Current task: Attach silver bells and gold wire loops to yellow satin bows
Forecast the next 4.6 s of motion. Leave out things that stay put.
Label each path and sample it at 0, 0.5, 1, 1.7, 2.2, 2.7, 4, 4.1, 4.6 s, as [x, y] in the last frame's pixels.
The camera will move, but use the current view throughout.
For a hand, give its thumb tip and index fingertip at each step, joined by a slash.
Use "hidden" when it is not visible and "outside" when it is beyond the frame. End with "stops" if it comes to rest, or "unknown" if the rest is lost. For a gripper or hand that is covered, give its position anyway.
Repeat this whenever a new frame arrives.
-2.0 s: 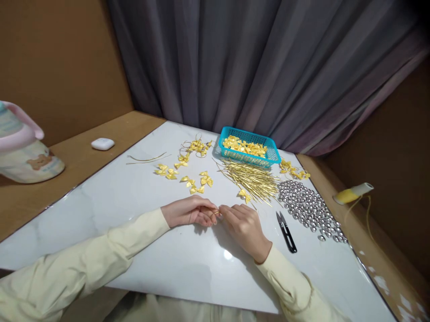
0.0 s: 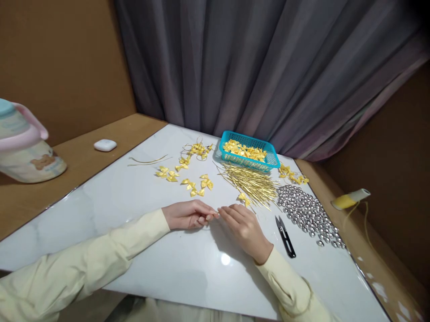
yellow satin bow: [245, 199] [245, 199] [245, 199] [245, 199] [248, 198] [247, 196] [262, 205] stops
gold wire loop: hidden hidden hidden hidden hidden [261, 203] [262, 214] [262, 214] [259, 211]
left hand: [215, 214]/[218, 217] [219, 212]/[218, 210] [216, 212]/[216, 208] [233, 205]/[236, 209] [251, 194]/[247, 193] [254, 196]/[245, 193] [247, 203]/[263, 207] [246, 202]/[263, 207] [270, 201]/[259, 206]
right hand: [223, 218]/[216, 212] [231, 212]/[222, 209] [228, 218]/[219, 211] [257, 207]/[251, 213] unknown

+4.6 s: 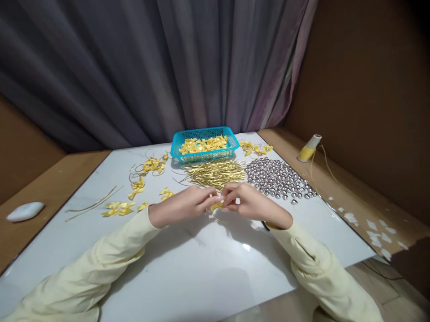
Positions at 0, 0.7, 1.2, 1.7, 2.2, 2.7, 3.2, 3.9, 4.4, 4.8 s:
left hand: [222, 200]/[216, 209] [223, 210]/[218, 222] [224, 212]/[218, 220] [225, 211]/[220, 223] [220, 216]/[212, 224] [221, 215]/[209, 222] [221, 213]/[208, 225] [228, 208]/[222, 220] [226, 208]/[222, 224] [223, 212]/[217, 226]

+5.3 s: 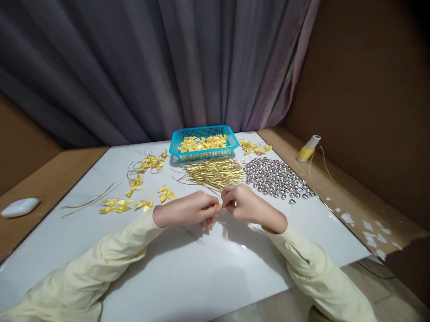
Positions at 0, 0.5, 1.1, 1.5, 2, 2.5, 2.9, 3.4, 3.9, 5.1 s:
yellow satin bow: [218, 208] [217, 204] [216, 200] [217, 199] [215, 199] [215, 201] [216, 204] [217, 201] [215, 202] [213, 192]
gold wire loop: [220, 212] [221, 209] [221, 206] [223, 203] [221, 204] [221, 207] [222, 206] [223, 205] [223, 208] [213, 201]
left hand: [222, 210]/[217, 222] [222, 206]/[217, 220] [222, 202]/[217, 213] [223, 201]/[219, 212] [222, 201]/[216, 215] [224, 203]/[217, 216] [226, 200]/[219, 216] [225, 207]/[218, 216] [222, 203]/[219, 214] [212, 198]/[204, 212]
right hand: [229, 208]/[223, 215] [229, 203]/[223, 209] [228, 201]/[222, 199] [224, 199]/[224, 204] [224, 198]/[223, 204] [228, 199]/[225, 206] [229, 200]/[225, 207] [228, 201]/[225, 207] [226, 200]/[225, 206] [214, 199]/[217, 201]

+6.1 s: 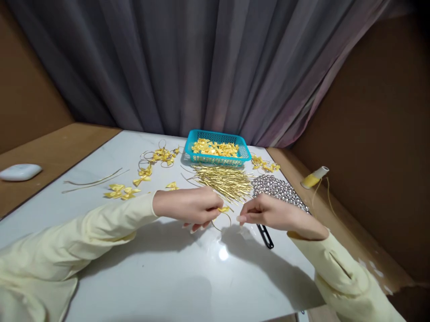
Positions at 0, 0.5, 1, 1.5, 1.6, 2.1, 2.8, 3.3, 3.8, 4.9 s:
yellow satin bow: [223, 210] [223, 217] [229, 222] [228, 221] [227, 221] [230, 222] [233, 219] [233, 218] [236, 212] [235, 214]
gold wire loop: [221, 222] [222, 226] [223, 228] [225, 231] [224, 231] [223, 225] [226, 222] [227, 222] [229, 215] [236, 228]
left hand: [219, 215]/[208, 224] [222, 221]/[210, 229] [227, 225]/[221, 238] [227, 227]/[216, 240] [226, 226]/[213, 239] [227, 224]/[229, 237] [230, 220]/[234, 234] [231, 220]/[232, 232] [234, 212]/[233, 224] [234, 218]/[224, 235]
right hand: [238, 219]/[242, 227] [239, 205]/[235, 215] [248, 217]/[242, 220] [254, 227]/[248, 232] [249, 227]/[245, 235] [246, 227]/[244, 224] [246, 232]/[240, 229] [246, 235]/[239, 235] [244, 236]/[236, 237] [240, 225]/[237, 227]

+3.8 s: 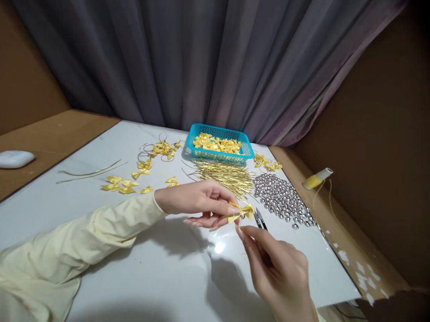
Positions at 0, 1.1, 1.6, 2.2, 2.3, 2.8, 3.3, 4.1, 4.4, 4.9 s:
yellow satin bow: [241, 213] [239, 214] [239, 215] [240, 214] [240, 213] [239, 212] [239, 208] [239, 203] [239, 216] [234, 215]
gold wire loop: [234, 216] [240, 229] [239, 230] [239, 227] [239, 227] [239, 227] [240, 220] [240, 215] [240, 231] [234, 230]
left hand: [240, 213]/[238, 226] [239, 219]/[228, 236] [238, 221]/[224, 236] [237, 219]/[226, 233] [236, 220]/[226, 233] [238, 218]/[225, 233] [241, 214]/[230, 230] [243, 206]/[230, 222] [238, 220]/[221, 235] [225, 218]/[217, 231]
right hand: [249, 239]/[241, 238] [245, 227]/[241, 227] [247, 230]/[241, 227] [243, 228]/[239, 227] [244, 228]/[239, 228] [247, 227]/[241, 226] [247, 232]/[240, 230] [251, 225]/[244, 219] [264, 214]/[258, 217] [272, 216]/[268, 214]

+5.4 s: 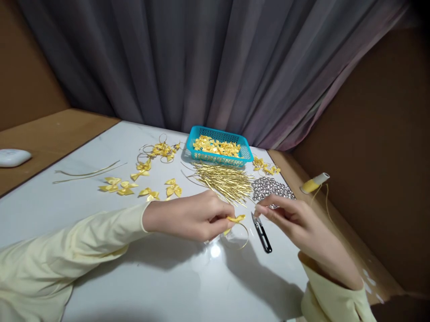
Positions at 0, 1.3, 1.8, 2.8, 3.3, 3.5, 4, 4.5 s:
yellow satin bow: [234, 220] [233, 234] [231, 234] [234, 233] [233, 229] [234, 230] [239, 223] [240, 219]
gold wire loop: [235, 236] [235, 246] [234, 247] [234, 246] [232, 243] [234, 244] [236, 226] [234, 217]
left hand: [226, 223]/[220, 237] [225, 235]/[215, 245] [224, 237]/[216, 247] [233, 240]/[212, 247] [227, 234]/[212, 243] [230, 236]/[217, 243] [238, 225]/[235, 239] [237, 219]/[239, 236]
right hand: [258, 210]/[259, 223] [237, 241]/[240, 241] [238, 241]/[240, 252] [239, 240]/[244, 252] [263, 250]/[265, 266] [257, 214]/[252, 229] [266, 207]/[254, 214] [265, 218]/[259, 236]

